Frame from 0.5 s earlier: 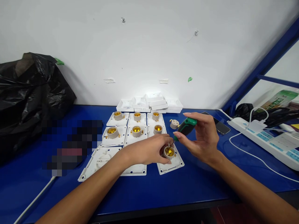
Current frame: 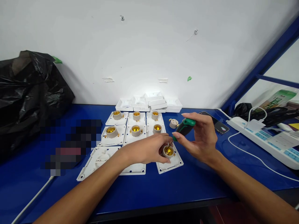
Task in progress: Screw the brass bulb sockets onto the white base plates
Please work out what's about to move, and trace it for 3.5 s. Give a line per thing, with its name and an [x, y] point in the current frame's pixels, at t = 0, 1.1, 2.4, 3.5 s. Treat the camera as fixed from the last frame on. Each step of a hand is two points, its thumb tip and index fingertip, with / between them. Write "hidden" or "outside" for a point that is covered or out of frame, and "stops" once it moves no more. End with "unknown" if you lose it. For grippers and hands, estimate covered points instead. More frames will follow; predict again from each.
green and black screwdriver: [183, 129] [177, 129] [176, 128] [180, 131]
right hand: [175, 134]/[185, 116] [173, 135]/[177, 113] [174, 136]/[174, 113] [174, 135]/[176, 115]

